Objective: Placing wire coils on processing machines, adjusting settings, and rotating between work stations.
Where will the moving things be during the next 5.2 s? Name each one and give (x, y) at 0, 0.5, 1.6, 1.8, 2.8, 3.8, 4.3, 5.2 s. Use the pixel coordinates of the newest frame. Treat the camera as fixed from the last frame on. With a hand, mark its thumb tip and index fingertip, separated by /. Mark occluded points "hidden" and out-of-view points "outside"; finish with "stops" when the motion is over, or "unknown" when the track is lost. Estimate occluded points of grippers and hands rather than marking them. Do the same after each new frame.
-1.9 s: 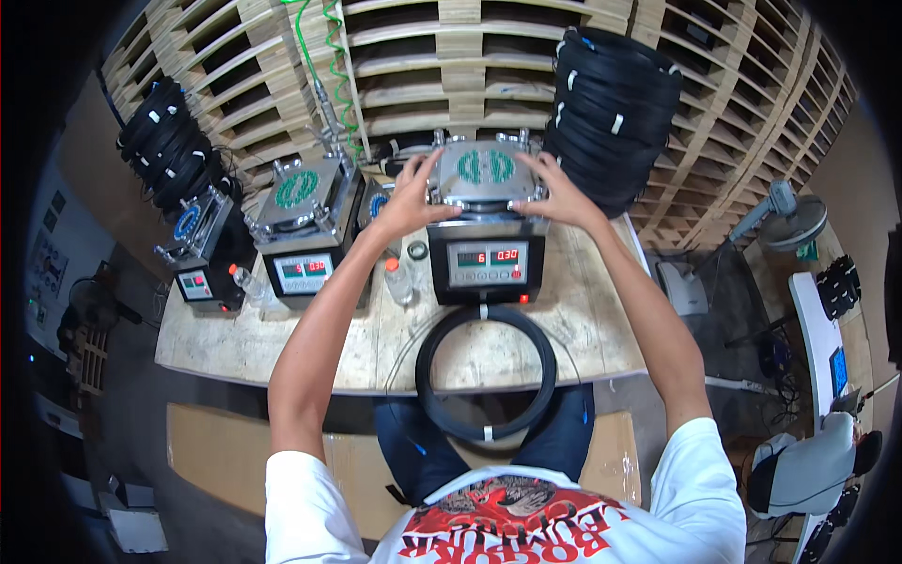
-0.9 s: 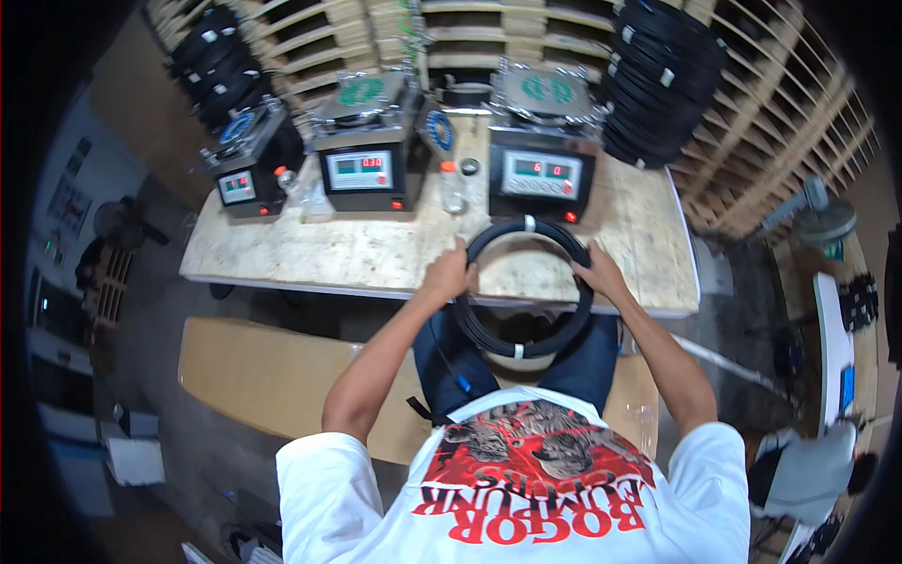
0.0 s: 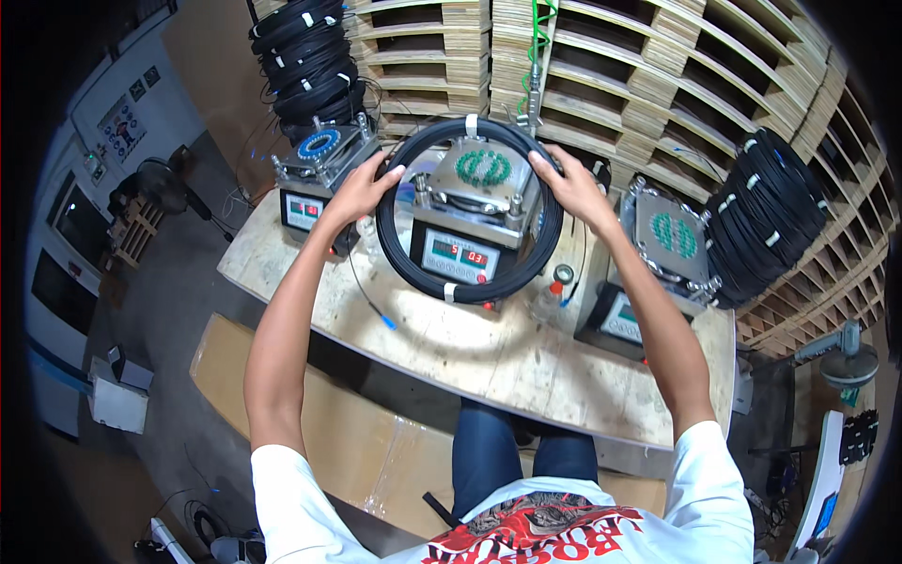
black cable coil with white tape and blue connectors: (469, 210) (466, 205) (449, 216) (442, 216) (451, 219) (462, 214) stops
left hand: (404, 170)/(395, 160) (399, 185)/(403, 176) (420, 248)/(431, 256) (450, 257)/(466, 264) (396, 154)/(403, 147) (475, 133)/(478, 133) (478, 138)/(478, 135) (476, 141)/(474, 139)
right hand: (534, 159)/(541, 151) (525, 215)/(527, 208) (501, 260)/(488, 269) (470, 258)/(460, 268) (597, 195)/(603, 186) (518, 158)/(512, 149) (514, 154)/(517, 154) (510, 160)/(509, 155)

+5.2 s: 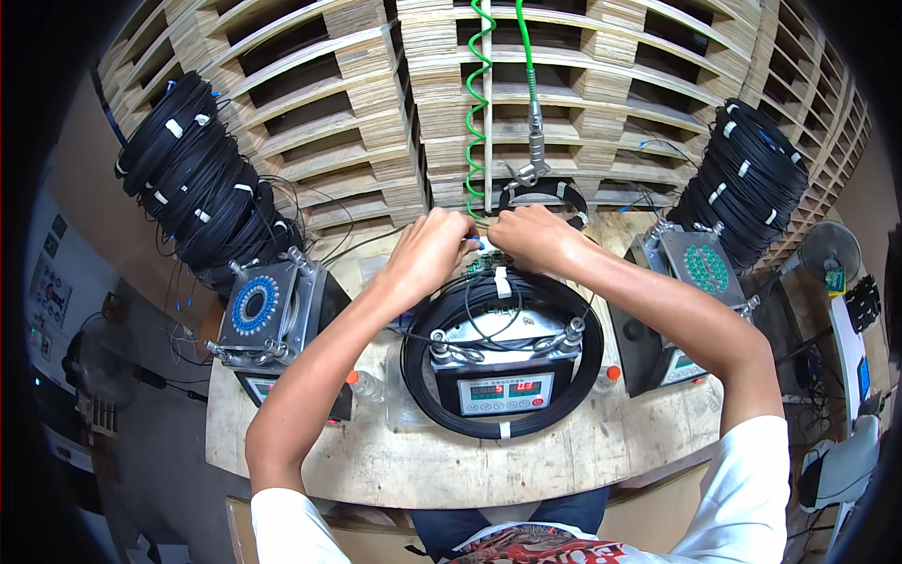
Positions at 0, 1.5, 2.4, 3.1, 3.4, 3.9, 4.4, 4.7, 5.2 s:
left hand: (470, 244)/(464, 241) (475, 254)/(475, 248) (487, 228)/(489, 230) (486, 241)/(503, 231) (478, 242)/(498, 234) (476, 238)/(484, 228) (432, 208)/(432, 218) (423, 212)/(427, 220) (424, 214)/(429, 221)
right hand: (514, 252)/(510, 244) (511, 255)/(510, 246) (529, 204)/(540, 221) (543, 206)/(540, 205) (544, 209)/(536, 209) (546, 207)/(540, 197) (583, 278)/(582, 255) (584, 284)/(586, 261) (592, 283)/(594, 262)

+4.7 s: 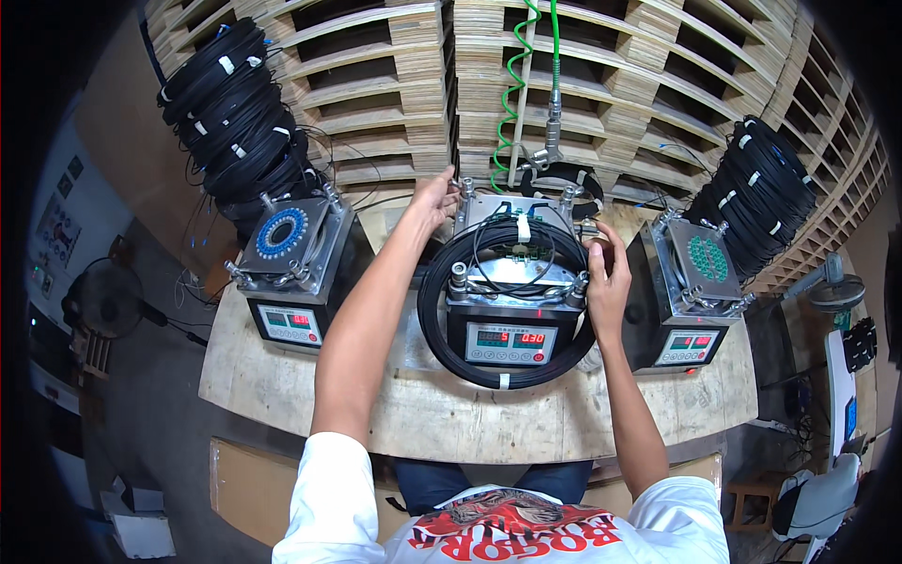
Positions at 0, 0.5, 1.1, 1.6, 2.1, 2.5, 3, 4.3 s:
left hand: (451, 172)/(454, 180) (452, 174)/(456, 181) (454, 173)/(453, 177) (440, 266)/(424, 248) (459, 292)/(436, 261) (437, 284)/(431, 281) (439, 291)/(426, 289) (466, 290)/(436, 254)
right hand: (593, 245)/(597, 227) (601, 247)/(604, 230) (597, 249)/(600, 234) (608, 247)/(603, 231) (606, 281)/(603, 260) (599, 283)/(600, 266) (598, 284)/(603, 269) (594, 302)/(600, 295)

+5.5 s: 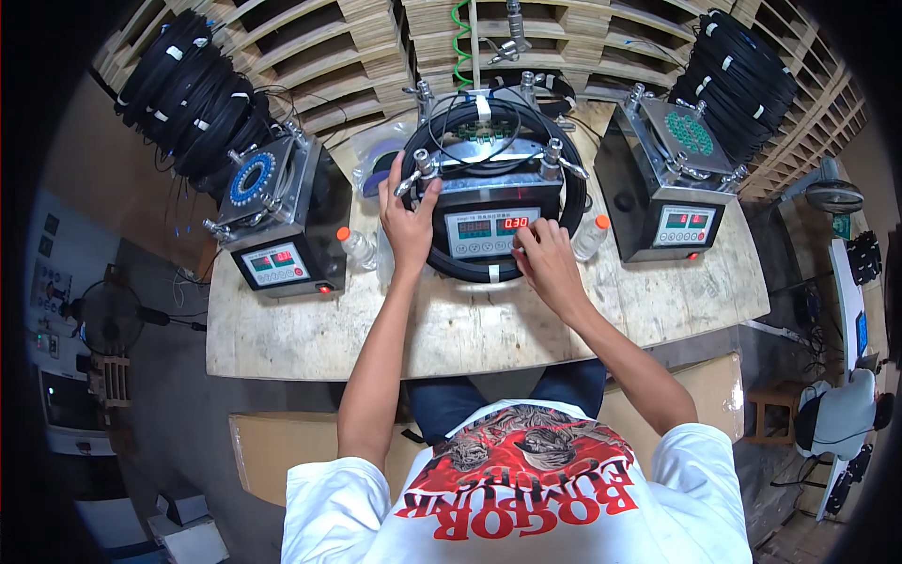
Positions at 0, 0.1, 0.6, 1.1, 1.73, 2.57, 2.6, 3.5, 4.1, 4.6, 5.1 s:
left hand: (441, 182)/(405, 154) (441, 181)/(405, 154) (441, 184)/(407, 156) (432, 197)/(397, 165) (417, 184)/(398, 188) (411, 90)/(417, 105) (411, 90)/(418, 104) (429, 86)/(418, 92) (449, 91)/(422, 97) (435, 83)/(417, 90) (437, 80)/(430, 86)
right hand: (520, 254)/(522, 242) (521, 251)/(520, 239) (526, 244)/(521, 234) (556, 203)/(569, 197) (580, 161)/(587, 174) (533, 82)/(539, 89) (533, 81)/(539, 89) (528, 75)/(530, 75) (536, 76)/(537, 77) stops

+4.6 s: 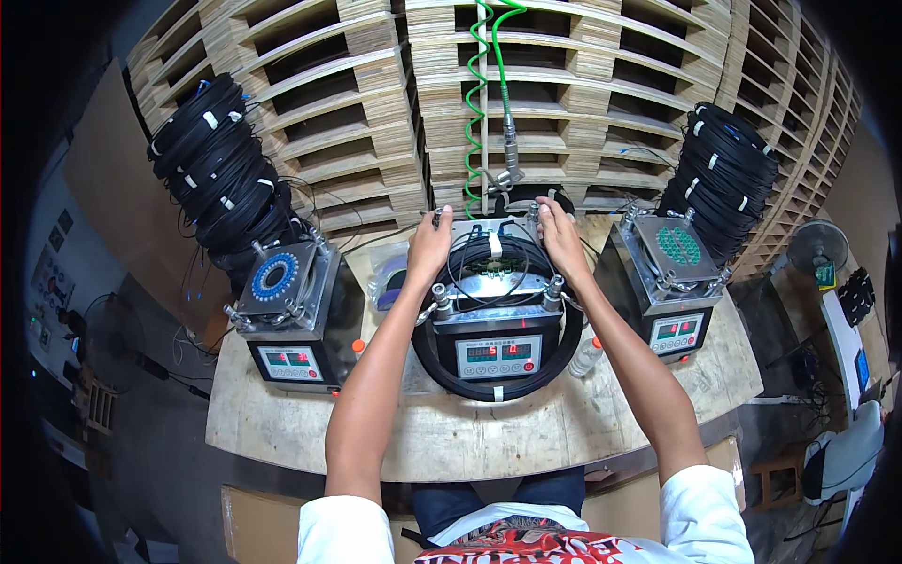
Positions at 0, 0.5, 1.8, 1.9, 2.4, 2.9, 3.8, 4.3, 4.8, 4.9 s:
left hand: (449, 207)/(432, 210) (452, 208)/(444, 208) (421, 217)/(432, 217) (423, 217)/(433, 217) (433, 220)/(421, 209) (432, 222)/(422, 214) (439, 228)/(420, 213) stops
right hand: (543, 208)/(540, 201) (544, 208)/(542, 202) (556, 212)/(539, 206) (554, 213)/(539, 206) (558, 211)/(545, 201) (553, 213)/(541, 204) (564, 210)/(546, 205) (561, 211)/(544, 203) stops

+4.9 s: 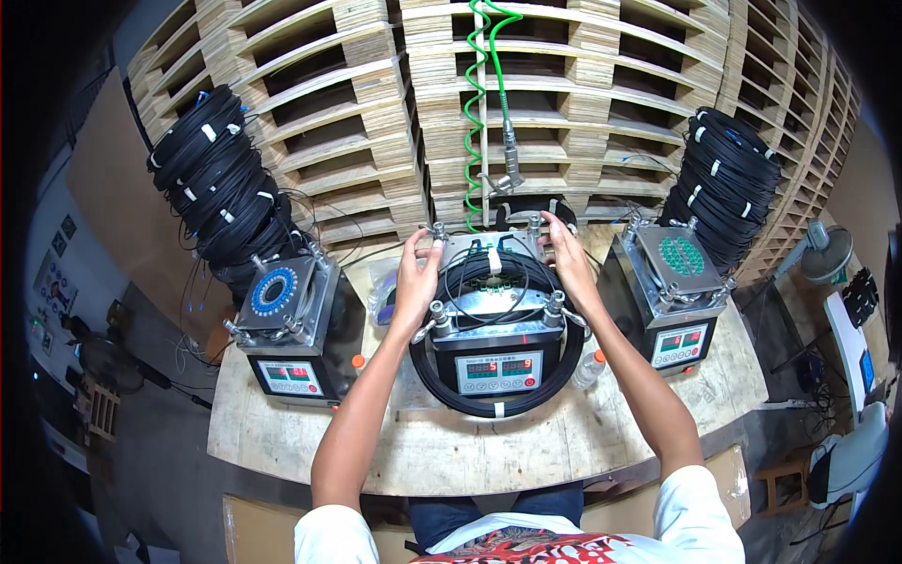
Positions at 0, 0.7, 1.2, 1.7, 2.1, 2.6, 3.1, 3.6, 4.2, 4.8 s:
left hand: (442, 248)/(422, 231) (436, 245)/(424, 233) (437, 242)/(434, 239) (442, 243)/(437, 238) (444, 243)/(431, 232) (442, 242)/(417, 228) (433, 239)/(419, 228) (431, 237)/(423, 230) stops

